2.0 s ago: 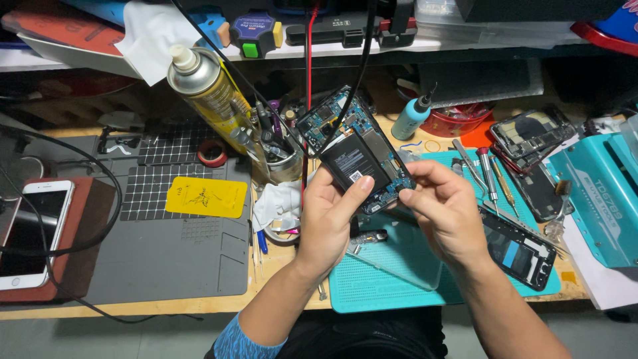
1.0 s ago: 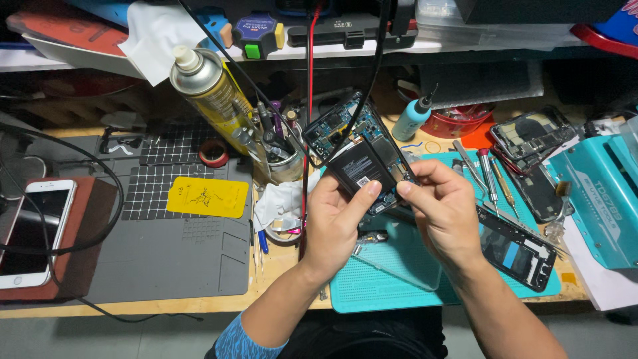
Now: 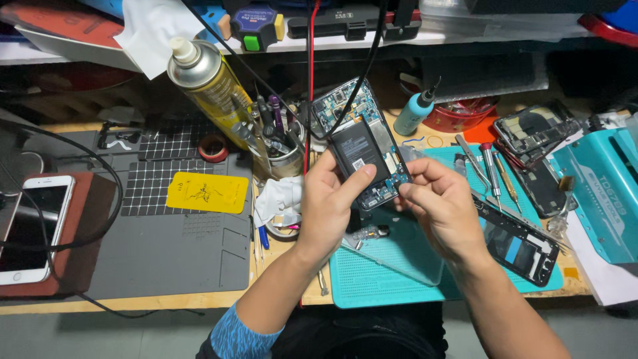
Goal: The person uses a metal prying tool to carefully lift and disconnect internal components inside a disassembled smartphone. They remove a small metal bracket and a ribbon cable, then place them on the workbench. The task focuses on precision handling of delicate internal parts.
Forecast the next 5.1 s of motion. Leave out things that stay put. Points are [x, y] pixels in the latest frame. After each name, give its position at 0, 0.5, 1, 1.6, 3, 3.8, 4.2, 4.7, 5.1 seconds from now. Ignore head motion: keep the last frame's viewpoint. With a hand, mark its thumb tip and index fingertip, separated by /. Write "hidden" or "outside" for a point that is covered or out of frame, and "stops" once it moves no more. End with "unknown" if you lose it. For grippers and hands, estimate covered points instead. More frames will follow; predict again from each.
opened smartphone with exposed battery: [359, 144] [347, 151] [332, 153] [336, 153] [353, 156] [360, 160] [363, 173] stops
small flat gray ribbon cable: [352, 241] [352, 241] [352, 241] [352, 241] [397, 191] [403, 187] [398, 189] [387, 198] [376, 193]
L-shaped metal bracket: [372, 232] [372, 232] [366, 226] [382, 243] stops
left hand: [371, 167]/[368, 146] [346, 166]/[355, 145] [333, 167]/[338, 143] [339, 168]/[335, 138] [354, 177]/[352, 148] [360, 182]/[358, 149] [364, 192]/[357, 143] [375, 200]/[378, 186] [379, 203]/[379, 189]
right hand: [403, 185]/[397, 175] [385, 231]/[381, 213] [389, 236]/[392, 223] [386, 233]/[387, 225] [423, 183]/[418, 167] [433, 178]/[426, 163] [426, 183]/[423, 170] [410, 204]/[409, 195] [400, 212]/[392, 201]

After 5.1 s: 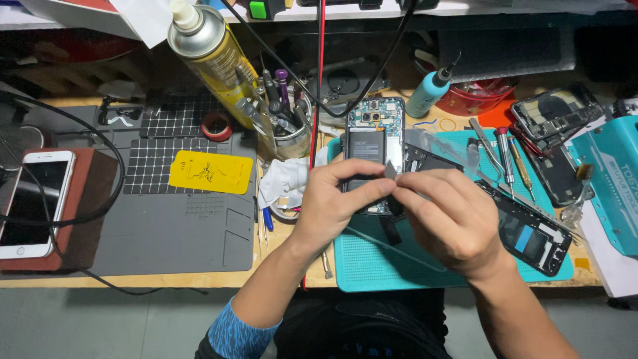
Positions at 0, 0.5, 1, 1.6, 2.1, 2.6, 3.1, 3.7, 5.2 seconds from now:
opened smartphone with exposed battery: [375, 156] [366, 152] [361, 149] [362, 146] [370, 152] [370, 153] [348, 143] [385, 161] [377, 156]
small flat gray ribbon cable: [391, 174] [378, 172] [419, 167] [408, 178] [393, 180] [392, 181] [429, 168] [419, 183] [396, 160]
left hand: [386, 187]/[387, 174] [378, 177]/[382, 174] [374, 173]/[383, 164] [375, 181]/[385, 165] [386, 186]/[389, 178] [387, 189]/[386, 183] [363, 173]/[368, 156] [393, 184]/[406, 179] [381, 192]/[378, 139]
right hand: [409, 197]/[401, 186] [405, 198]/[400, 187] [447, 177]/[447, 156] [436, 188]/[437, 166] [426, 195]/[419, 175] [423, 186]/[423, 174] [451, 163]/[451, 151] [439, 187]/[438, 169] [410, 174]/[402, 165]

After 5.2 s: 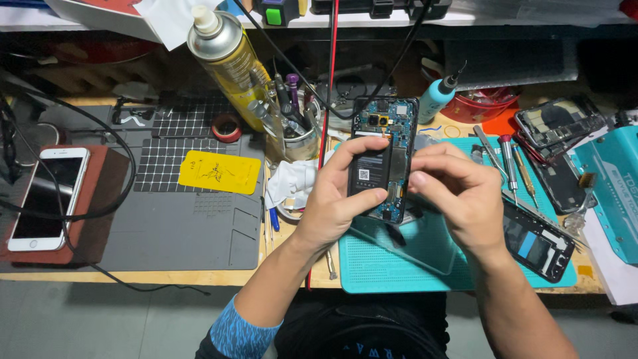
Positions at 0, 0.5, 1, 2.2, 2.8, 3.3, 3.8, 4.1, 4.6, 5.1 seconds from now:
opened smartphone with exposed battery: [383, 160] [386, 159] [380, 158] [379, 169] [377, 168] [399, 156] [402, 169] [380, 165] [379, 202] [390, 205]
small flat gray ribbon cable: [401, 165] [402, 171] [394, 173] hidden hidden [424, 157] [426, 175] [448, 145] [435, 157] [432, 167]
left hand: [386, 196]/[384, 143] [380, 192]/[383, 144] [402, 197]/[354, 121] [401, 199]/[378, 138] [403, 198]/[380, 138] [391, 177]/[381, 148] [390, 182]/[388, 148] [370, 162]/[377, 130] [374, 191]/[372, 169] [386, 185]/[384, 163]
right hand: [415, 179]/[407, 169] [411, 171]/[410, 170] [401, 179]/[402, 171] [410, 195]/[412, 176] [411, 191]/[415, 175] [432, 163]/[434, 154] [431, 164]/[429, 161] [458, 141]/[455, 137] [452, 158]/[456, 133] [450, 172]/[457, 166]

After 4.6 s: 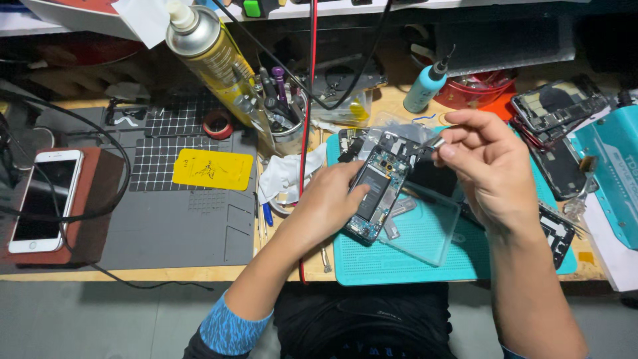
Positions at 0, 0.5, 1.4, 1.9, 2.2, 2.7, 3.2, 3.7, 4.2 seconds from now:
small flat gray ribbon cable: [431, 146] [427, 156] [421, 164] [420, 178] [420, 184] [422, 181] [421, 182] [413, 182] [404, 159]
left hand: [370, 183]/[368, 161] [382, 176]/[378, 154] [408, 176]/[414, 161] [397, 181]/[408, 166] [396, 185]/[407, 173] [398, 188]/[408, 174] [400, 193]/[405, 178] [392, 180]/[396, 178] [368, 147]/[378, 154]
right hand: [448, 146]/[451, 120] [445, 161]/[452, 154] [440, 164]/[436, 164] [438, 185]/[444, 181] [435, 188]/[443, 183] [442, 186]/[445, 184] [441, 182]/[437, 189] [429, 185]/[424, 185] [436, 175]/[425, 173]

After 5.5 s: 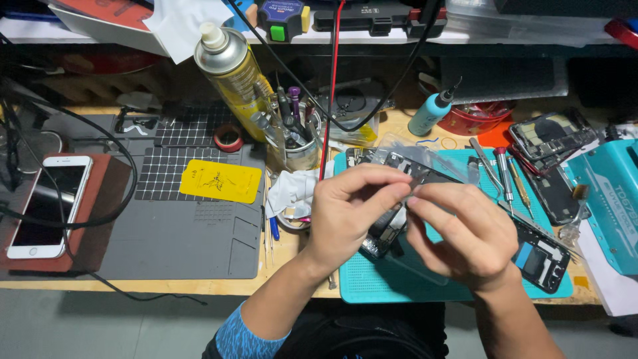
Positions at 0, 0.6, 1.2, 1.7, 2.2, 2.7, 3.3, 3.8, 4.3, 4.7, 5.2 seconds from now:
opened smartphone with exposed battery: [385, 219] [385, 219] [385, 219] [385, 219] [385, 219] [385, 219] [399, 209] [400, 202] [389, 212] stops
small flat gray ribbon cable: [411, 193] [418, 187] [422, 180] [418, 175] [412, 188] [415, 178] [452, 184] [429, 187] [425, 187] [421, 192] [413, 190]
left hand: [401, 193]/[405, 179] [409, 195]/[408, 174] [396, 193]/[397, 172] [390, 182]/[386, 163] [381, 184]/[375, 175] [382, 182]/[381, 163] [405, 233]/[382, 166] [415, 200]/[406, 170] [403, 196]/[406, 188] [402, 193]/[406, 189] [403, 198]/[406, 186]
right hand: [413, 207]/[418, 197] [430, 178]/[429, 178] [451, 166]/[442, 171] [445, 173]/[439, 168] [444, 184]/[434, 187] [441, 175]/[435, 174] [452, 176]/[456, 164] [447, 179]/[450, 175] [446, 185]/[451, 168] [442, 187]/[439, 162] [419, 192]/[419, 184]

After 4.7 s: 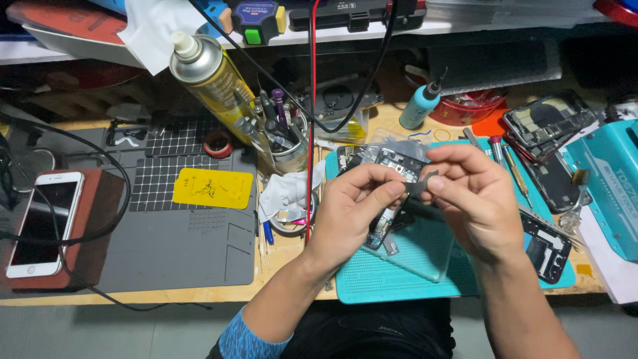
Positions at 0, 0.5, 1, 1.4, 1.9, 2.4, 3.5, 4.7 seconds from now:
small flat gray ribbon cable: [416, 186] [406, 186] [401, 192] [400, 189] [409, 177] [411, 158] [397, 157] [402, 153]
left hand: [396, 189]/[400, 185] [396, 195]/[399, 182] [383, 194]/[391, 181] [388, 198]/[393, 172] [407, 188]/[398, 155] [408, 165]/[405, 160] [388, 168]/[392, 157] [395, 158]/[392, 150]
right hand: [437, 181]/[433, 155] [413, 187]/[412, 179] [417, 196]/[409, 177] [417, 199]/[418, 179] [417, 184]/[418, 167] [416, 159]/[422, 156] [401, 165]/[406, 150] [407, 165]/[411, 148]

